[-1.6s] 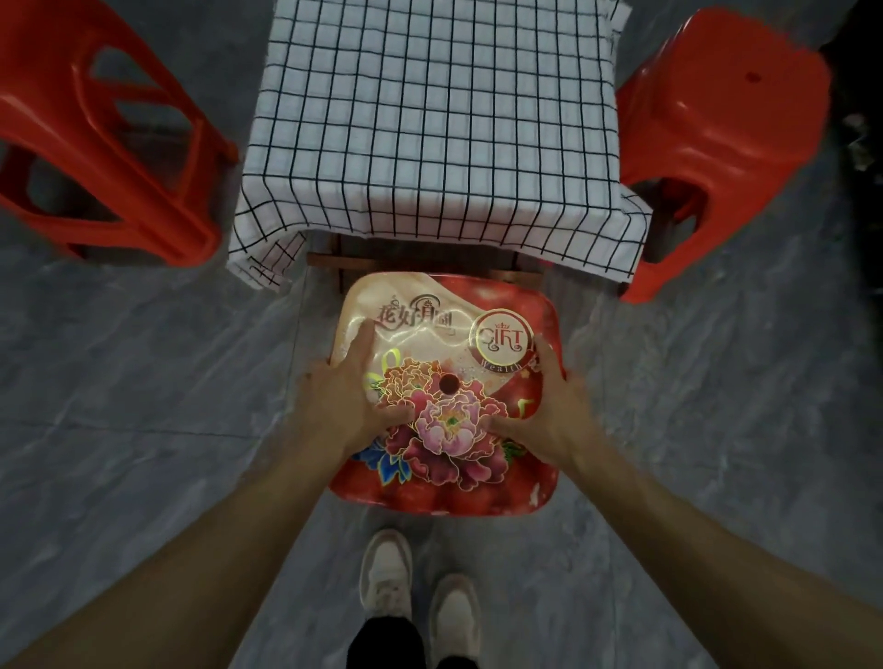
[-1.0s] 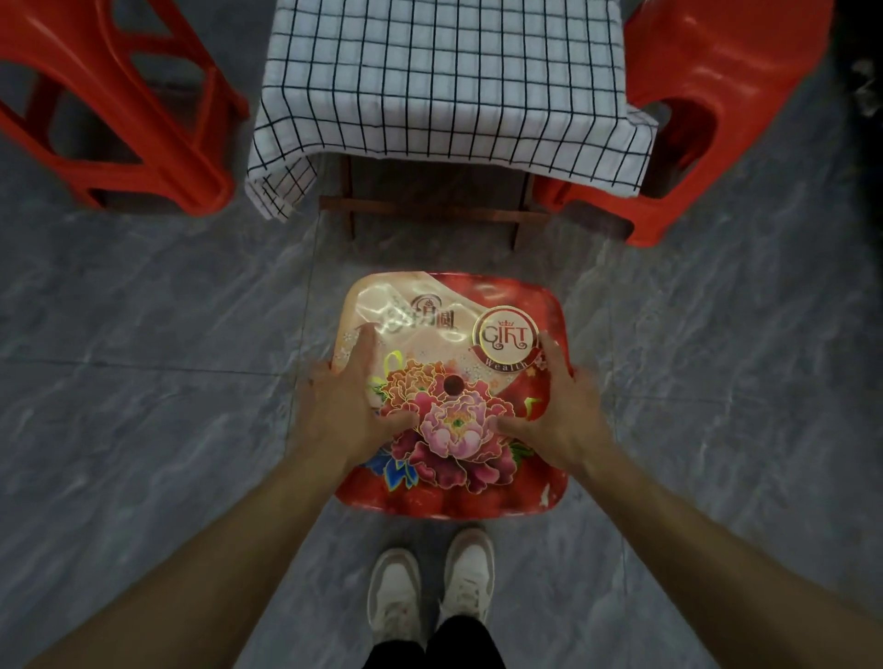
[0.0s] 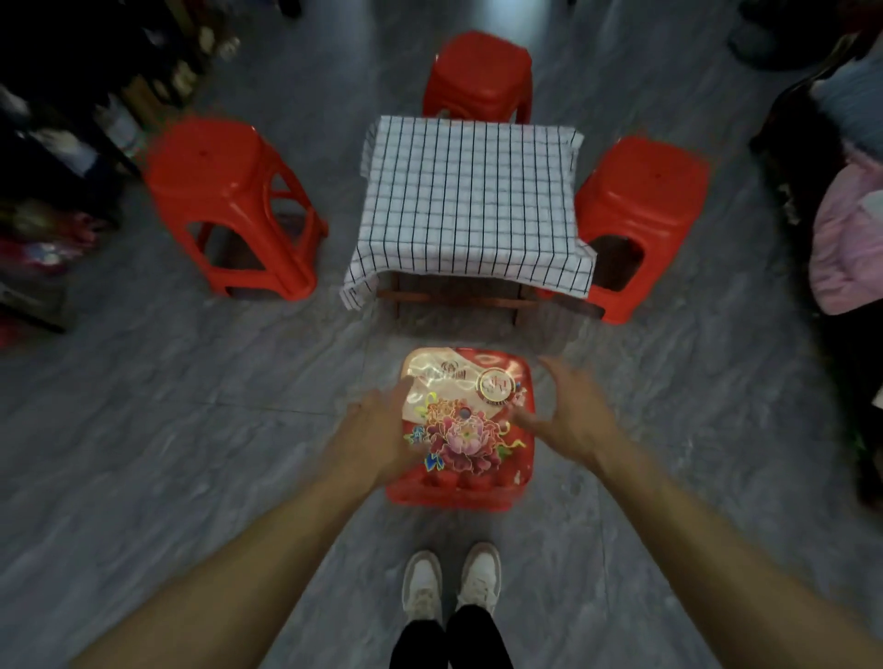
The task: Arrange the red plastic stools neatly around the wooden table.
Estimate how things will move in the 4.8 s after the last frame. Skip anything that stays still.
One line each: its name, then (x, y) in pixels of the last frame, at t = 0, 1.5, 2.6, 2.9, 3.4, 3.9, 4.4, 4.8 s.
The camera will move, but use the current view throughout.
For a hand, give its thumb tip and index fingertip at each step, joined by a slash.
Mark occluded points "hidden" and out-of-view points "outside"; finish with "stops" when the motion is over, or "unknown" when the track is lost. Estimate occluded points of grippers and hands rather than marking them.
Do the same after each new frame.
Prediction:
left hand: (433, 445)/(408, 375) (863, 423)/(815, 351) outside/(875, 89) outside/(848, 60) outside outside outside outside
right hand: (506, 414)/(536, 357) outside outside outside outside outside outside outside

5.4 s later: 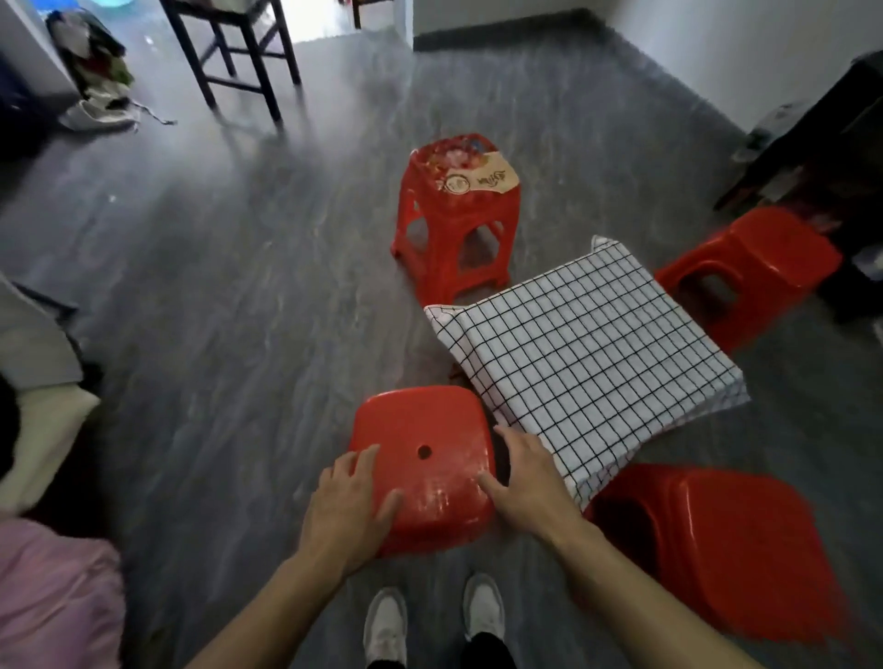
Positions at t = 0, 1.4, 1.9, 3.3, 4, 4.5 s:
plain red plastic stool: (424, 466) (412, 459) (390, 472) (346, 499) stops
left hand: (399, 489)/(373, 445) (396, 472)/(361, 437) (377, 493)/(332, 451) (328, 526)/(282, 492) (335, 595)/(265, 551) outside
right hand: (472, 469)/(499, 420) (433, 466)/(438, 407) (411, 482)/(416, 421) (372, 502)/(380, 450) (406, 531)/(407, 452) outside/(581, 625)

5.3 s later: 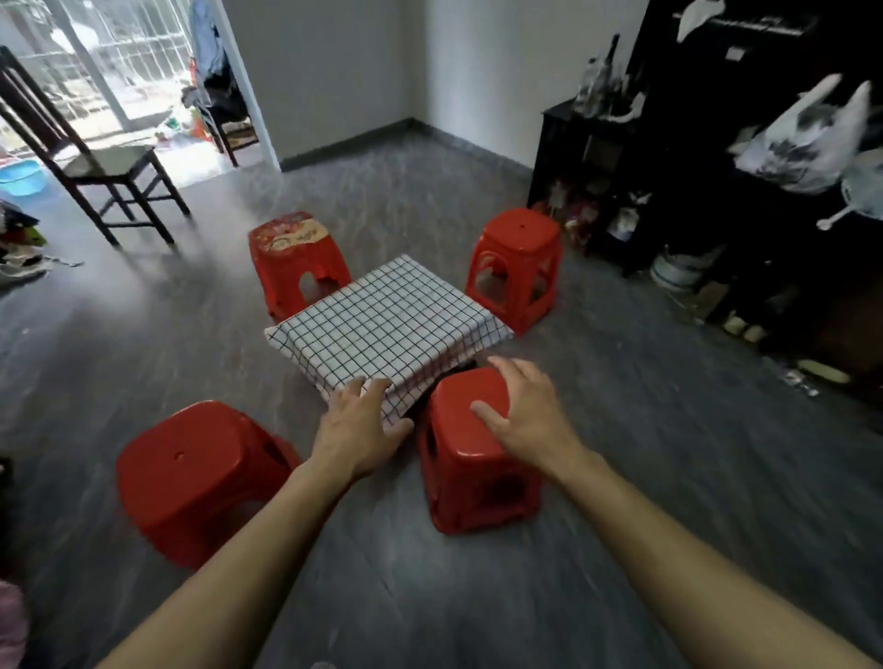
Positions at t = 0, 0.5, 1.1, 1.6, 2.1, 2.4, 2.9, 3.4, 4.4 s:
red stool with embossed seat: (476, 448) (476, 448) (476, 448) (476, 448) (476, 448) (486, 438) (489, 444) (491, 447) (526, 474)
left hand: (409, 420)/(385, 378) (514, 385)/(487, 356) (534, 344)/(505, 333) (530, 384)/(505, 377) (493, 420)/(469, 407) (489, 424)/(455, 402) (492, 431)/(454, 410) (485, 427)/(449, 410) (543, 470)/(493, 449)
right hand: (471, 403)/(491, 360) (575, 375)/(586, 340) (569, 325)/(569, 300) (558, 343)/(549, 323) (531, 399)/(524, 374) (514, 415)/(511, 379) (515, 422)/(510, 378) (513, 414)/(501, 375) (559, 443)/(542, 402)

